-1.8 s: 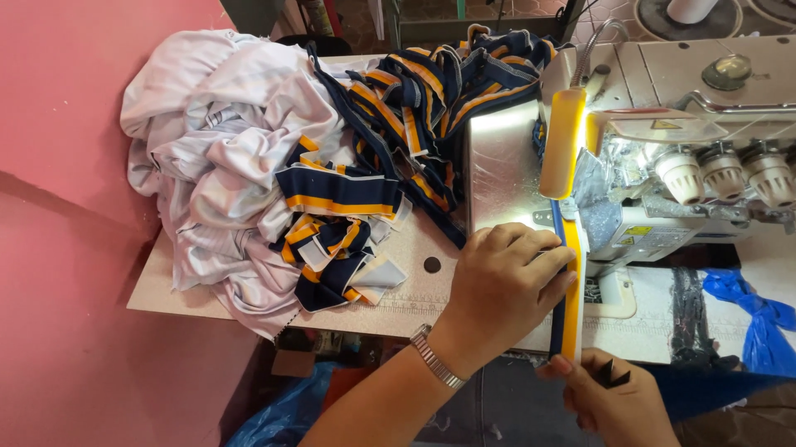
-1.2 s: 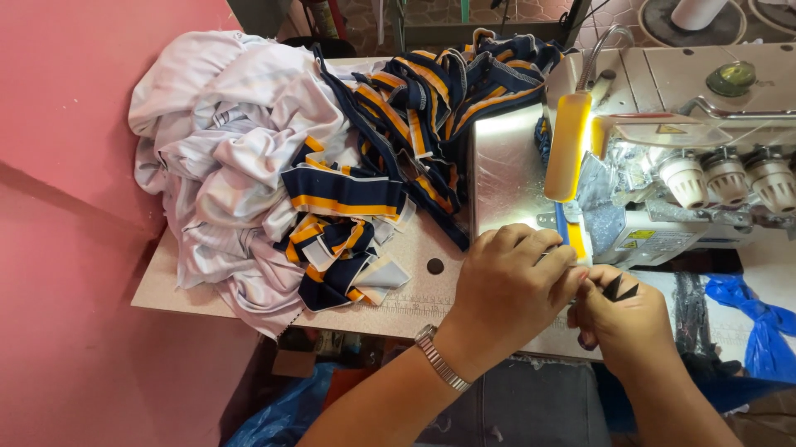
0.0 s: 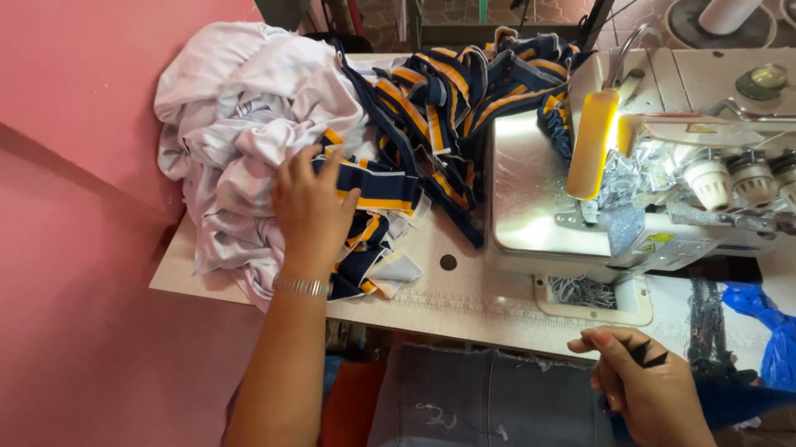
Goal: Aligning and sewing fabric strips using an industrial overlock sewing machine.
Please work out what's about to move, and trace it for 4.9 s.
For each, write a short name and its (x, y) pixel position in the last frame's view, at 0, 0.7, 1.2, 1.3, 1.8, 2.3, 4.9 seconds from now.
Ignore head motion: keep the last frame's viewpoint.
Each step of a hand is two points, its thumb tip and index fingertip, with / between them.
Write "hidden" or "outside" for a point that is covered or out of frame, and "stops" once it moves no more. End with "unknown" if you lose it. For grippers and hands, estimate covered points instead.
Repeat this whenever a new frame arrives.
black thread snips: (644, 356) (668, 370) (734, 368) (787, 368) hidden hidden hidden
navy and yellow fabric strip: (367, 187) (380, 161) (628, 356) (657, 358) (656, 331) (669, 365) hidden
left hand: (352, 191)/(343, 160) (373, 115)/(370, 120) (613, 348)/(615, 312) (562, 383)/(573, 336) (468, 305)/(477, 309) (518, 444)/(545, 370) outside/(566, 439)
right hand: (601, 329)/(583, 340) (616, 341)/(597, 355) (643, 333)/(655, 336) (703, 326)/(708, 328) (767, 348)/(751, 325) (712, 361)/(689, 341) outside/(656, 432)

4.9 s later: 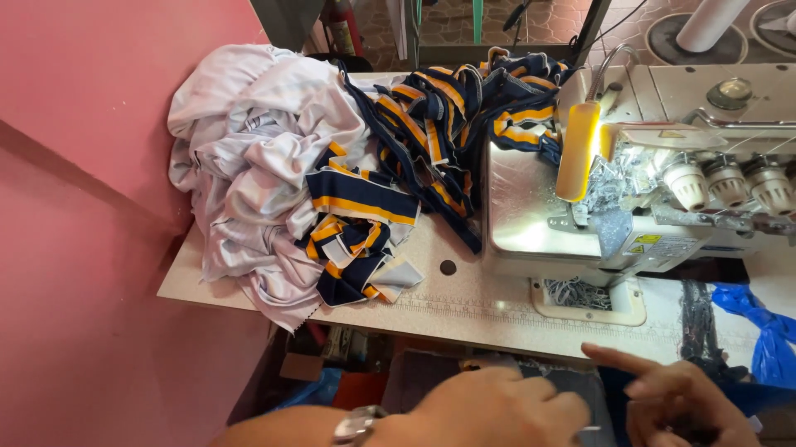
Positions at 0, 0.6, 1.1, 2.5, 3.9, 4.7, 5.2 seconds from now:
black thread snips: hidden (586, 387) (614, 381) (606, 398) (620, 371) (632, 399) (637, 428)
navy and yellow fabric strip: hidden (533, 367) (551, 348) (560, 349) (570, 350) (581, 331) (585, 348)
left hand: outside/(563, 429) (510, 278)/(499, 272) (497, 252)/(498, 239) (584, 246)/(598, 232) (590, 271)/(584, 241) (594, 404)/(567, 299) (581, 263)/(577, 258)
right hand: (655, 437)/(648, 420) (531, 375)/(525, 375) (552, 354)/(558, 359) (549, 374)/(548, 385) (565, 349)/(561, 351) (582, 371)/(574, 389) (576, 406)/(572, 410)

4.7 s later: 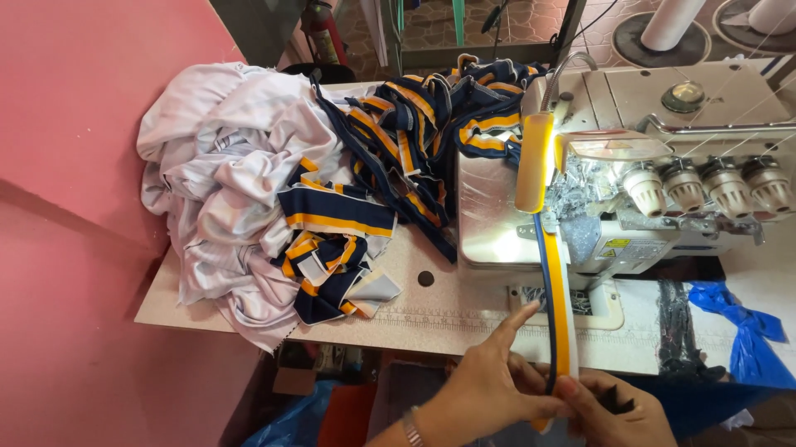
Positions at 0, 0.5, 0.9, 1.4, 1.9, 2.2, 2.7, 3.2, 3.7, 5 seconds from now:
black thread snips: (613, 401) (620, 430) (608, 388) (602, 343) (614, 419) (623, 421) (611, 419) (601, 329) (606, 424) (601, 437)
navy and yellow fabric strip: (558, 335) (562, 353) (557, 338) (549, 312) (553, 329) (562, 329) (556, 333) (549, 295) (551, 304) (550, 320)
left hand: (567, 412)/(542, 304) (550, 269)/(546, 264) (550, 271)/(548, 263) (547, 280)/(546, 271) (550, 421)/(535, 348) (542, 300)/(538, 275) (559, 280)/(548, 269) (563, 285)/(551, 265) (547, 406)/(537, 365) (553, 413)/(555, 382)
right hand: (563, 375)/(556, 393) (559, 410)/(556, 414) (550, 368)/(554, 387) (548, 337)/(549, 332) (553, 411)/(552, 396) (565, 410)/(567, 410) (551, 401)/(549, 405) (549, 325)/(547, 310) (542, 408)/(541, 410) (559, 427)/(541, 433)

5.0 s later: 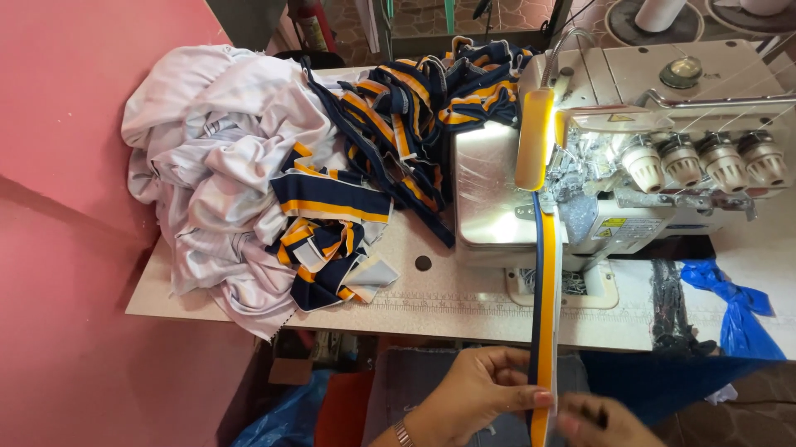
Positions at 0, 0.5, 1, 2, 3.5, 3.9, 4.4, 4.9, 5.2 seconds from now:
black thread snips: (595, 417) (615, 404) (604, 373) (585, 317) (588, 328) (587, 343) (604, 396) (591, 372) (589, 345)
navy and yellow fabric strip: (545, 304) (561, 306) (541, 301) (533, 284) (542, 280) (536, 268) (547, 293) (544, 294) (541, 269)
left hand: (549, 394)/(550, 365) (540, 328)/(517, 256) (545, 256)/(542, 244) (537, 264)/(534, 253) (545, 256)/(540, 253) (537, 302)/(524, 264) (549, 306)/(536, 261) (546, 254)/(541, 252) (548, 312)/(524, 288)
right hand: (553, 409)/(536, 416) (558, 379)/(543, 379) unknown

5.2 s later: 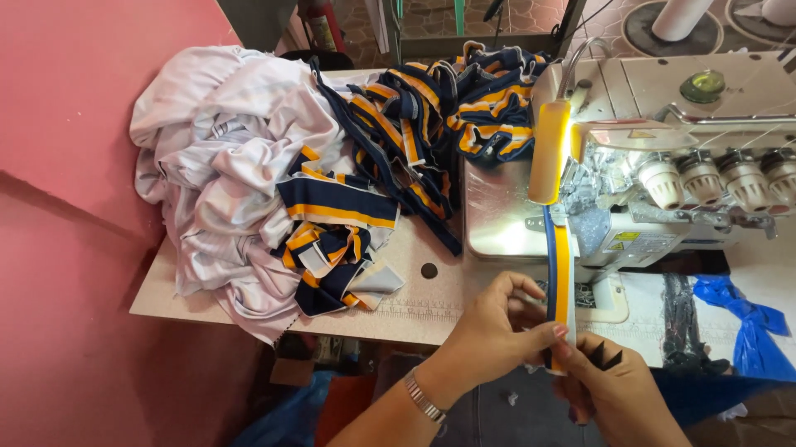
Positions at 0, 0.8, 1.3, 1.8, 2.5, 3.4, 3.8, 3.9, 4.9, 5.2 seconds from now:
black thread snips: (603, 359) (613, 392) (605, 335) (606, 303) (635, 339) (664, 378) (627, 366) (629, 364) hidden hidden
navy and yellow fabric strip: (560, 283) (565, 294) (561, 249) (555, 229) (491, 141) stops
navy and yellow fabric strip: (338, 201) (338, 201) (338, 201) (338, 201) (338, 201) (595, 286) (542, 345) (551, 354) (496, 414) (511, 391)
left hand: (564, 326)/(539, 300) (559, 270)/(557, 261) (562, 265)/(554, 267) (568, 265)/(552, 264) (446, 238)/(442, 214) (551, 266)/(555, 237) (550, 367)/(511, 319) (559, 386)/(530, 321) (473, 385)/(463, 383) (566, 434)/(549, 418)
right hand: (559, 340)/(559, 367) (554, 368)/(544, 385) (554, 318)/(541, 337) (563, 283)/(554, 301) (584, 318)/(565, 329) (618, 366)/(612, 298) (585, 361)/(557, 326) (573, 352)/(559, 328) outside/(545, 415) (559, 408)/(529, 391)

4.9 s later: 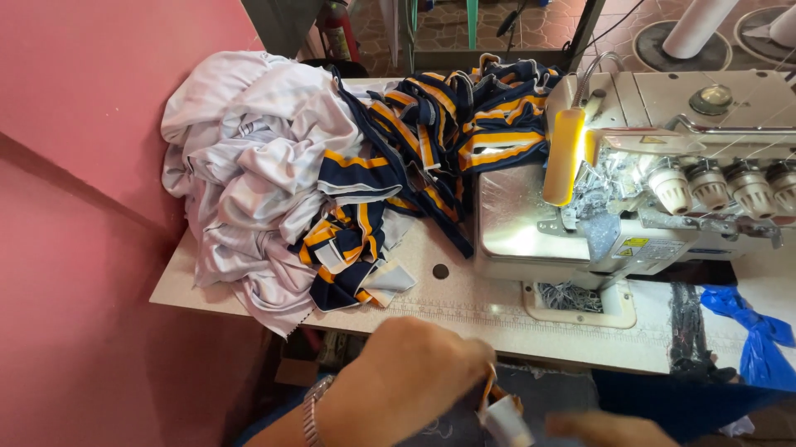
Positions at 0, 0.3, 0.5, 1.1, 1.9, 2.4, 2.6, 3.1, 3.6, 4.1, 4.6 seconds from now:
black thread snips: hidden hidden hidden (588, 364) (581, 351) (601, 354) (602, 352) (607, 329) (607, 329) (607, 410) (623, 420)
navy and yellow fabric strip: (500, 410) (515, 388) (525, 374) (499, 386) (527, 321) (556, 320) (561, 318) (567, 305) (564, 307) (559, 329) (571, 338)
left hand: (478, 384)/(468, 381) (568, 430)/(552, 416) (531, 346)/(510, 340) (536, 324)/(529, 330) (530, 249)/(531, 224) (566, 249)/(572, 238) (563, 243)/(576, 235) (567, 260)/(564, 234) (574, 266)/(557, 245) (558, 377)/(540, 332) (559, 287)/(558, 264)
right hand: outside/(546, 422) (561, 413)/(531, 396) (524, 398)/(545, 390) (519, 361)/(541, 320) (524, 334)/(525, 340) (549, 331)/(539, 339) (552, 329)/(544, 341) (558, 309)/(558, 322) (557, 311)/(553, 305) (548, 393)/(550, 397) (559, 404)/(565, 395)

